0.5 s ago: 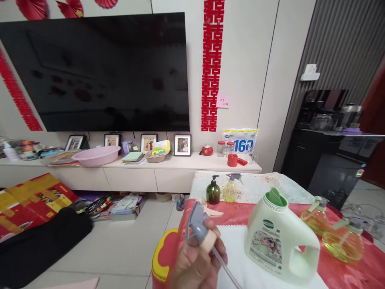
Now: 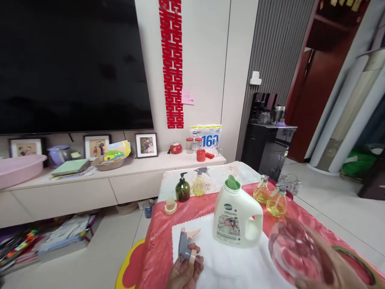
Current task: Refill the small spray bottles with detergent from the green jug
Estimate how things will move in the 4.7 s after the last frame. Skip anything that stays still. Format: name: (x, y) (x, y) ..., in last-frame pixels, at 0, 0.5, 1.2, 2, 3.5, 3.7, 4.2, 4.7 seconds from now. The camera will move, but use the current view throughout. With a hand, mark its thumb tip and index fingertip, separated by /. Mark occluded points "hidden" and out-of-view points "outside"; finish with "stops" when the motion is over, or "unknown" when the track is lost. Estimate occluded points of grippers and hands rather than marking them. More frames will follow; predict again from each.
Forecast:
clear pink bottle: (295, 253) (275, 195) (259, 184) (253, 181) (252, 176) (252, 175) (254, 173) (254, 170)
left hand: (191, 263)/(188, 239) (192, 269)/(190, 251) stops
right hand: (292, 265)/(288, 215) (271, 206)/(269, 177) (261, 192)/(255, 169) (261, 187)/(250, 167) (267, 183)/(249, 165) (266, 181)/(249, 163) (270, 177)/(250, 160) (270, 173)/(250, 159)

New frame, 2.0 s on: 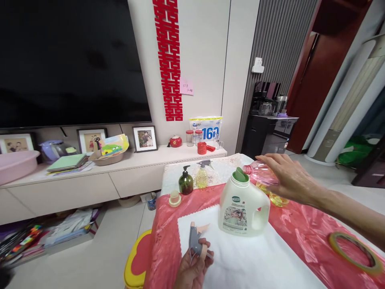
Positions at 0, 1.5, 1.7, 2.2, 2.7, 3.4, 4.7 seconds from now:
clear pink bottle: (262, 173) (261, 169) (261, 168) (263, 165) (264, 163) (263, 160) (258, 161)
right hand: (269, 179)/(257, 159) (275, 175)/(256, 157) (274, 173)/(256, 155) (279, 169)/(258, 153) (279, 165)/(258, 151) (280, 158)/(257, 148) (273, 164)/(250, 157)

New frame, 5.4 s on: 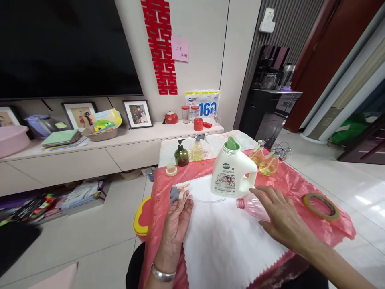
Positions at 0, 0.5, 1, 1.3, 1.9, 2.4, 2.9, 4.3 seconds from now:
clear pink bottle: (256, 207) (237, 211) (225, 223) (225, 225) (223, 225) (224, 239) (218, 245) (221, 232)
gray and pink spray head: (177, 194) (184, 197) (194, 206) (192, 205) (194, 204) (198, 205) (193, 200) (190, 191)
left hand: (185, 198)/(181, 193) (192, 204)/(189, 198) (205, 214)/(202, 204) (203, 211)/(200, 204) (204, 214)/(203, 206) (207, 217)/(208, 210) (198, 212)/(199, 202) (195, 205)/(199, 197)
right hand: (269, 215)/(252, 191) (250, 221)/(234, 196) (235, 236)/(224, 202) (232, 239)/(226, 205) (228, 240)/(226, 208) (228, 248)/(220, 215) (230, 229)/(215, 219) (243, 219)/(207, 225)

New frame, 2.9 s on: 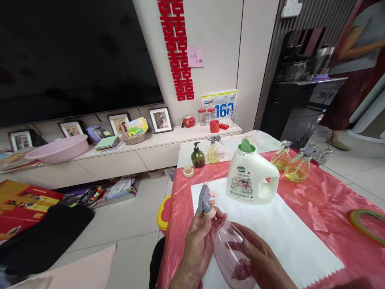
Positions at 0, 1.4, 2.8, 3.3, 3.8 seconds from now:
clear pink bottle: (232, 251) (234, 239) (201, 173) (203, 168) (221, 164)
gray and pink spray head: (205, 201) (201, 193) (189, 155) (198, 152) (217, 150)
left hand: (209, 214)/(211, 204) (206, 207)/(210, 199) (199, 161)/(194, 157) (205, 158)/(201, 156) (222, 156)/(218, 153)
right hand: (244, 237)/(229, 224) (259, 228)/(221, 229) unknown

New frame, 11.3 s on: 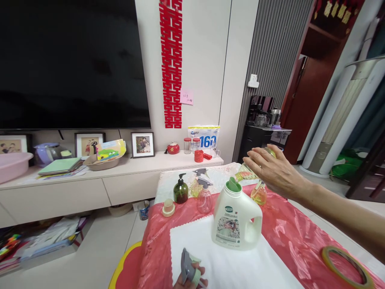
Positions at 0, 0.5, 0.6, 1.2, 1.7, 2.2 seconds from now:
ribbed yellow-green bottle: (254, 168) (252, 164) (252, 166) (264, 250) outside outside
gray and green spray head: hidden hidden hidden (177, 257) (177, 263) (193, 273)
right hand: (262, 165)/(247, 161) (251, 167)/(242, 166) (250, 170)/(241, 168) (269, 262)/(257, 222) outside/(236, 263) outside/(233, 272)

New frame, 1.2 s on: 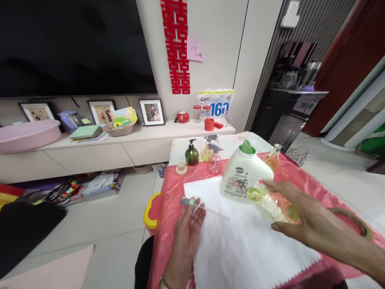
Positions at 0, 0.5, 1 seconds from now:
ribbed yellow-green bottle: (271, 205) (243, 232) (238, 238)
gray and green spray head: (189, 202) (189, 206) (203, 214)
left hand: (192, 206)/(192, 202) (197, 210)/(195, 204) (211, 222)/(210, 211)
right hand: (274, 213)/(267, 182) (250, 239)/(240, 211) (238, 249)/(238, 217)

